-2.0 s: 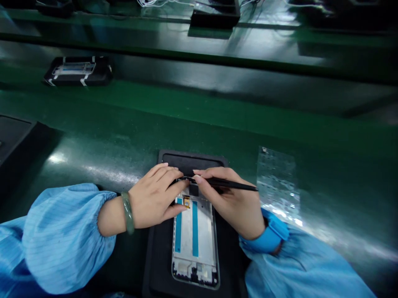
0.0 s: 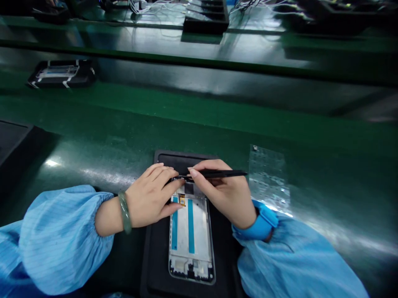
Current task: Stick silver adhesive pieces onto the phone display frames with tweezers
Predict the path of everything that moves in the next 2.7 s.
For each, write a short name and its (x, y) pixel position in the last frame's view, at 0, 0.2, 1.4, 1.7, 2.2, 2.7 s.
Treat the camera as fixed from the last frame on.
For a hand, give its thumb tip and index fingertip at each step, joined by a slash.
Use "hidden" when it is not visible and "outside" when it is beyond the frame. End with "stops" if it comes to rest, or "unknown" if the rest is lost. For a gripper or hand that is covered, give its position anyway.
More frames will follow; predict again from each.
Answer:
black tweezers: (215, 174) (214, 174) (215, 172) (215, 172) (236, 167) (322, 156)
black foam tray: (190, 227) (190, 227) (190, 227) (190, 227) (190, 227) (180, 206)
phone display frame with blue strips: (191, 229) (191, 229) (191, 229) (191, 229) (191, 229) (181, 199)
left hand: (181, 204)/(184, 181) (182, 204)/(184, 181) (180, 201)/(183, 185) (180, 200)/(181, 189) (177, 200)/(181, 187) (223, 222)/(207, 207)
right hand: (192, 172)/(193, 170) (192, 171)/(192, 170) (192, 171)/(193, 170) (193, 170)/(194, 169) (210, 161)/(211, 159) (289, 140)/(292, 141)

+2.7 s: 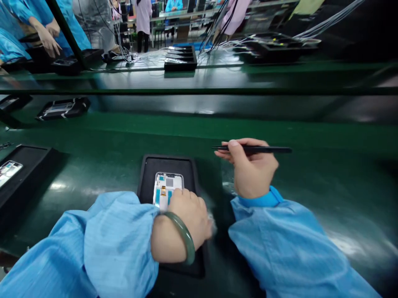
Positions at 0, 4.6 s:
black foam tray: (169, 207) (105, 107)
phone display frame with blue strips: (169, 199) (103, 105)

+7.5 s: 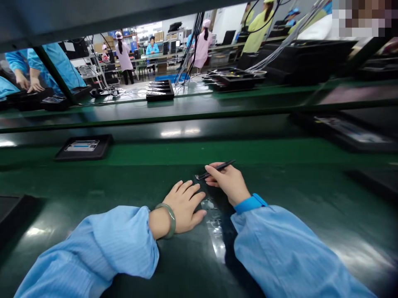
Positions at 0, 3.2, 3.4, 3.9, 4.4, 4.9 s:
black tweezers: (216, 169) hidden hidden hidden hidden (180, 191)
black foam tray: (345, 132) hidden (295, 134) (212, 188) (173, 263) (173, 263)
phone display frame with blue strips: (348, 130) hidden (292, 129) (210, 185) (171, 266) (171, 266)
small silver adhesive piece: (197, 176) hidden hidden hidden hidden (154, 203)
left hand: (206, 212)/(206, 194) (133, 224)/(138, 212) (137, 217)/(143, 211) (140, 205)/(145, 197) (140, 201)/(139, 184) (142, 222)/(145, 199)

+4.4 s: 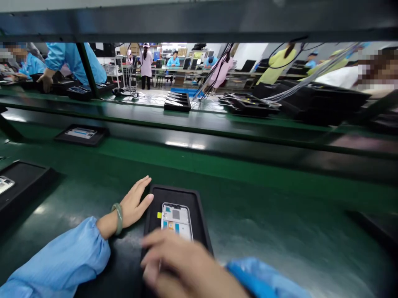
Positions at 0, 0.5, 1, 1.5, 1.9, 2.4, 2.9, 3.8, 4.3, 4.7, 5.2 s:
black tweezers: hidden (192, 193) (198, 209) (198, 213) (198, 214) (196, 213) (196, 213) (206, 206) (195, 198) (193, 203) (192, 204)
small silver adhesive piece: hidden (169, 198) (171, 210) (170, 211) (170, 212) (169, 211) (169, 211) hidden hidden hidden hidden
left hand: (151, 195)/(152, 180) (151, 214)/(156, 195) (149, 226)/(161, 211) (152, 230)/(168, 219) (153, 229)/(168, 219) (162, 232)/(171, 218) (160, 232)/(168, 219) (164, 228)/(172, 218) stops

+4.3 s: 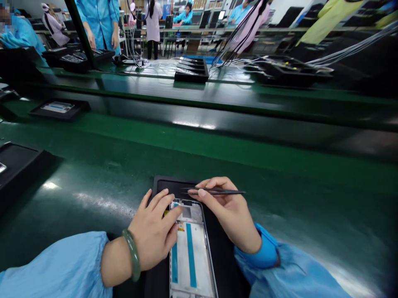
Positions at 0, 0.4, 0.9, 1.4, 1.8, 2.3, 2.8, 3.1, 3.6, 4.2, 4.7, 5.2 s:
black tweezers: (215, 191) (211, 197) (209, 197) (207, 197) (207, 197) (208, 198) (208, 201) (209, 199) (203, 197) (213, 199) (207, 197) (210, 199)
right hand: (199, 189)/(207, 188) (194, 195)/(201, 195) (193, 195)/(197, 196) (193, 195)/(197, 196) (193, 195)/(197, 196) (192, 196)/(196, 196) (193, 198)/(196, 198) (194, 197)/(196, 197) (193, 197)/(193, 197) (196, 196)/(202, 195) (192, 195)/(195, 194) (195, 196)/(198, 196)

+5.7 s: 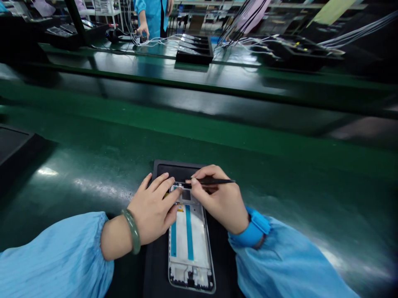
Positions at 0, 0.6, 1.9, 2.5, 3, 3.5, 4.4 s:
black tweezers: (208, 182) (205, 177) (263, 155) (257, 153) (255, 153) (253, 152) (225, 163)
black foam tray: (189, 233) (189, 233) (155, 116) (157, 93) stops
phone display frame with blue strips: (190, 236) (190, 236) (154, 110) (156, 87) stops
left hand: (175, 204)/(183, 190) (174, 203)/(181, 195) (150, 131)/(147, 125) unknown
right hand: (193, 179)/(195, 180) (190, 177)/(194, 176) (257, 147)/(257, 151) (252, 146)/(251, 148) (246, 146)/(247, 147) (242, 146)/(246, 146) (213, 161)/(203, 159)

